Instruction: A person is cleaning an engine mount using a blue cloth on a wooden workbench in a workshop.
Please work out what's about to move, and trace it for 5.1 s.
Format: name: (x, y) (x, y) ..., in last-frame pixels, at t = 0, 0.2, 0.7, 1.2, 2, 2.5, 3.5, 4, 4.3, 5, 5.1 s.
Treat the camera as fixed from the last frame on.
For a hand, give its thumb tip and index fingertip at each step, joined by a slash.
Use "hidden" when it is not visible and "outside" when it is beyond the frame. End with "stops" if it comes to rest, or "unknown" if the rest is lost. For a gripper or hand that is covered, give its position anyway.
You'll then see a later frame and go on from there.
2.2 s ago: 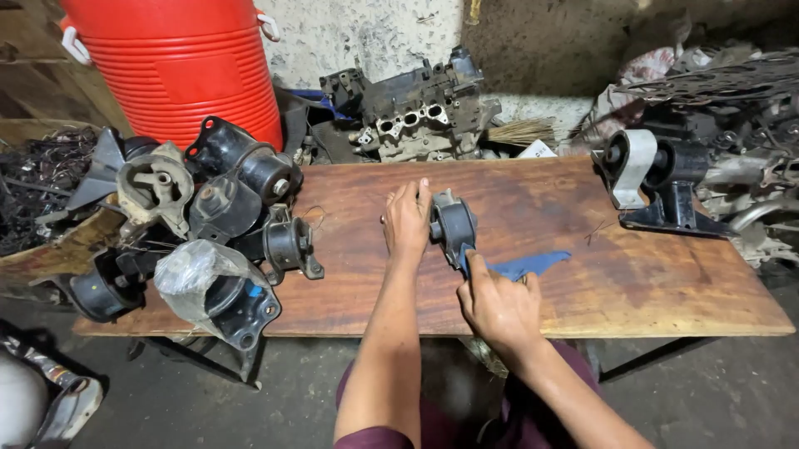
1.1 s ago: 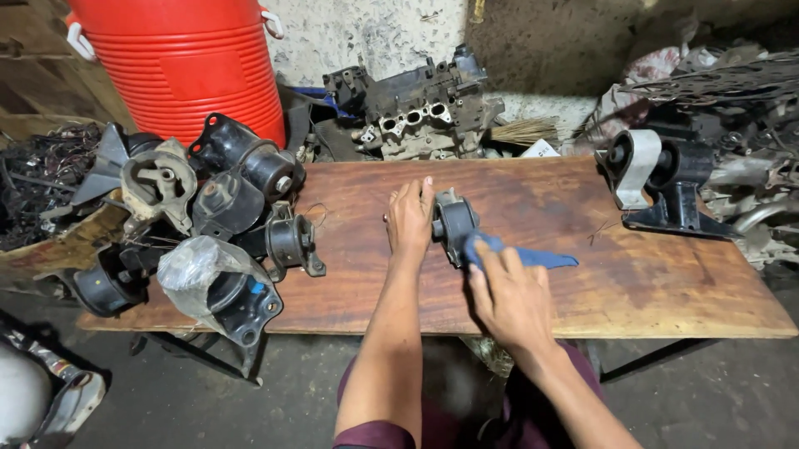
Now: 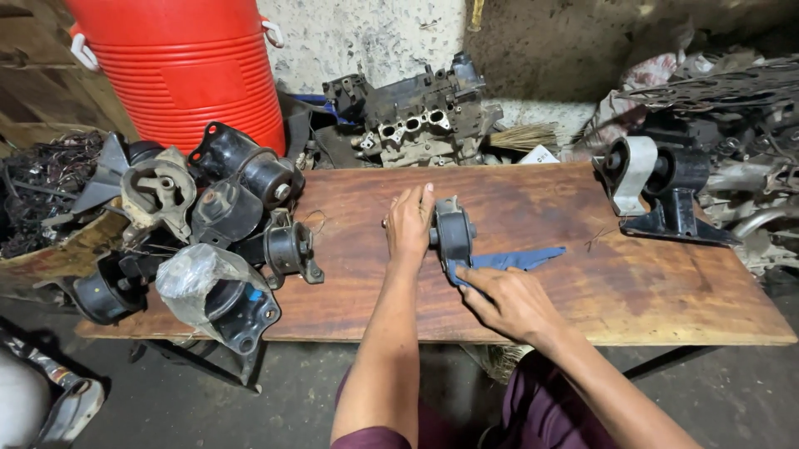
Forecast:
black and gray metal engine mount: (451, 233) (451, 232) (451, 232) (449, 231) (443, 230) (446, 227) (457, 213) (466, 206) (461, 208) (473, 207) (472, 207)
blue cloth: (509, 259) (507, 259) (515, 258) (540, 255) (535, 253) (532, 254) (534, 228) (474, 243) (472, 245) (507, 229) (500, 223)
left hand: (431, 187)/(425, 205) (432, 187)/(424, 205) (431, 187)/(427, 204) (433, 188)/(429, 205) (430, 189)/(427, 200) (430, 188)/(424, 203) (461, 179)/(450, 171) (465, 187)/(468, 169) (456, 185)/(404, 188) (468, 165)/(468, 195) (463, 161)/(470, 193)
right hand: (465, 290)/(457, 278) (469, 288)/(456, 272) (457, 277)/(450, 267) (459, 268)/(463, 241) (446, 230)/(450, 223) (448, 270)/(459, 257) (567, 199)/(577, 184) (481, 201)/(490, 192) (479, 205)/(487, 195) (542, 191)/(526, 182) (527, 175)/(520, 156)

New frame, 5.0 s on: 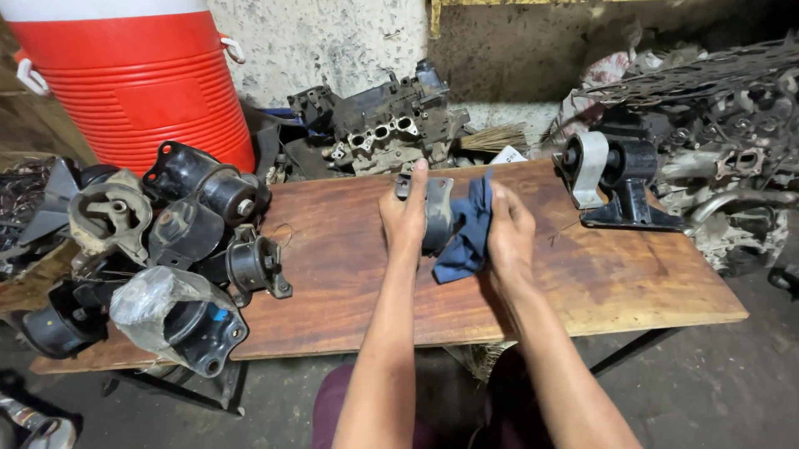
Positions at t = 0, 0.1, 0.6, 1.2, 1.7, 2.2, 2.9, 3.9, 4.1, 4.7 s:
blue cloth: (468, 232) (461, 227) (443, 217) (457, 249) (470, 226) (460, 195) (488, 251) (440, 218) (440, 224) (442, 224)
left hand: (424, 173)/(428, 201) (418, 169)/(430, 200) (430, 167)/(436, 198) (431, 168)/(433, 205) (433, 169)/(435, 209) (444, 171)/(442, 207) (421, 168)/(425, 202) (423, 168)/(428, 199) (418, 172)/(425, 201) (426, 169)/(434, 202)
right hand: (497, 193)/(482, 185) (482, 179)/(474, 161) (444, 215)/(447, 187) (461, 223)/(444, 203) (464, 194)/(453, 192) (463, 228)/(467, 221) (454, 260)/(452, 255) (448, 232)/(439, 209) (448, 226)/(443, 210) (445, 203)/(443, 194)

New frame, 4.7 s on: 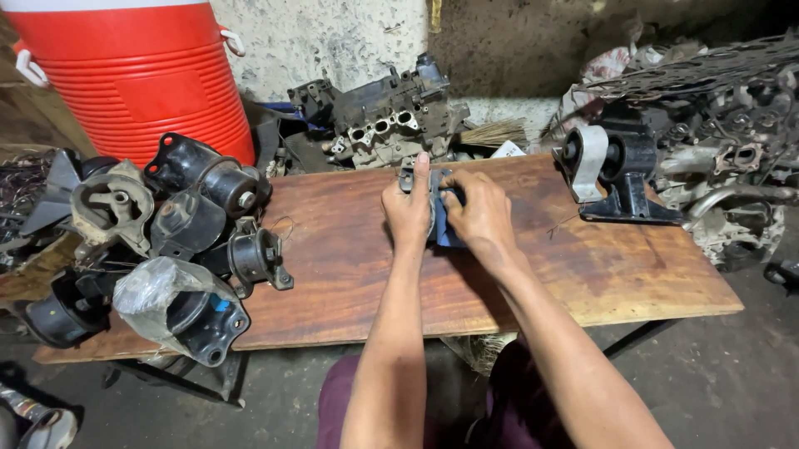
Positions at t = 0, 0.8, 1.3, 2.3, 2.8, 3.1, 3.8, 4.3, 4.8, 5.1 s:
blue cloth: (443, 217) (441, 215) (447, 225) (440, 199) (444, 195) (445, 194) (437, 182) (433, 196) (452, 231) (457, 192)
left hand: (428, 162)/(435, 195) (433, 161)/(436, 199) (441, 161)/(438, 205) (415, 162)/(425, 198) (396, 165)/(426, 196) (404, 163)/(431, 190) (398, 167)/(429, 188) (388, 169)/(420, 189) stops
right hand: (446, 196)/(444, 188) (442, 195)/(442, 186) (462, 218)/(457, 210) (437, 228)/(436, 193) (442, 209)/(444, 188) (445, 200)/(448, 182) (434, 187)/(434, 166) (427, 207)/(427, 189) (452, 232)/(455, 217) (454, 184)/(463, 160)

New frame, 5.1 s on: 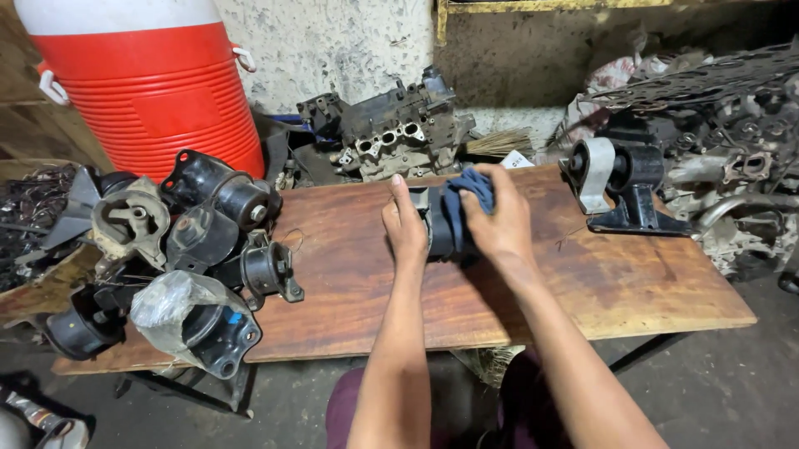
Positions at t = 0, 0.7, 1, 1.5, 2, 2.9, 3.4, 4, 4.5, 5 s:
black and gray metal engine mount: (437, 222) (433, 219) (438, 217) (424, 220) (430, 217) (429, 219) (427, 230) (423, 236) (425, 236) (421, 227)
blue cloth: (464, 202) (450, 229) (459, 246) (429, 216) (433, 245) (460, 256) (456, 221) (475, 240) (494, 259) (470, 225)
left hand: (398, 180)/(427, 204) (395, 184)/(423, 209) (398, 181)/(425, 210) (387, 183)/(420, 205) (386, 185)/(415, 202) (384, 199)/(412, 199) (424, 243)/(410, 188) (407, 191)/(425, 207) (400, 183)/(427, 196) (403, 181)/(427, 198)
right hand: (461, 194)/(470, 170) (443, 235)/(433, 219) (461, 252)/(456, 236) (436, 238)/(426, 208) (450, 257)/(432, 248) (471, 254)/(459, 235) (449, 223)/(447, 203) (486, 203)/(483, 204) (492, 222)/(493, 234) (455, 200)/(476, 198)

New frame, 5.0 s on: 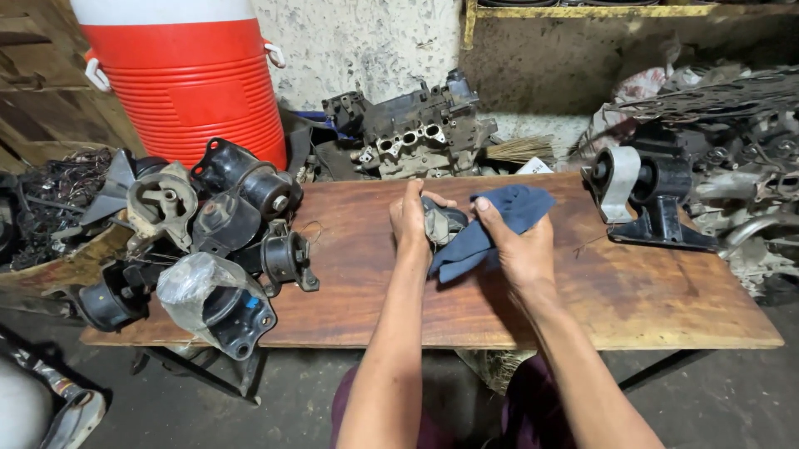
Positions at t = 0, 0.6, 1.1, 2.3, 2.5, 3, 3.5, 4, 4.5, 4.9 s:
black and gray metal engine mount: (441, 227) (440, 225) (439, 225) (449, 230) (449, 228) (450, 232) stops
left hand: (425, 180)/(449, 199) (426, 182)/(450, 200) (431, 180)/(454, 201) (441, 180)/(463, 198) (442, 178)/(460, 198) (447, 179)/(466, 200) (452, 180)/(469, 200) stops
right hand: (477, 202)/(498, 202) (491, 193)/(489, 184) (444, 232)/(439, 212) (465, 248)/(470, 254) (460, 224)/(470, 229) (470, 236)/(462, 223) (474, 231)/(478, 231) (486, 225)/(473, 214) (465, 238)/(470, 215) (446, 237)/(472, 244)

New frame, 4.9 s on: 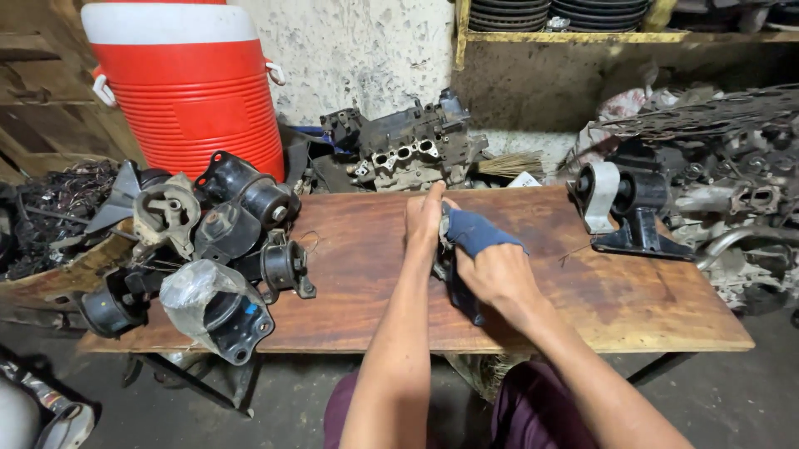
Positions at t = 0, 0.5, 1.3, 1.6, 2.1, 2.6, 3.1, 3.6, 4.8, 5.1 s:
blue cloth: (476, 237) (499, 226) (480, 230) (475, 226) (484, 264) (493, 233) (490, 244) (518, 220) (499, 244) (502, 237)
right hand: (437, 240)/(462, 247) (483, 224)/(467, 215) (436, 247)/(441, 219) (443, 241)/(447, 226) (450, 228)/(437, 220) (460, 252)/(459, 231) (466, 256)/(466, 236) (487, 216)/(488, 230) (451, 251)/(461, 244) (460, 244)/(468, 236)

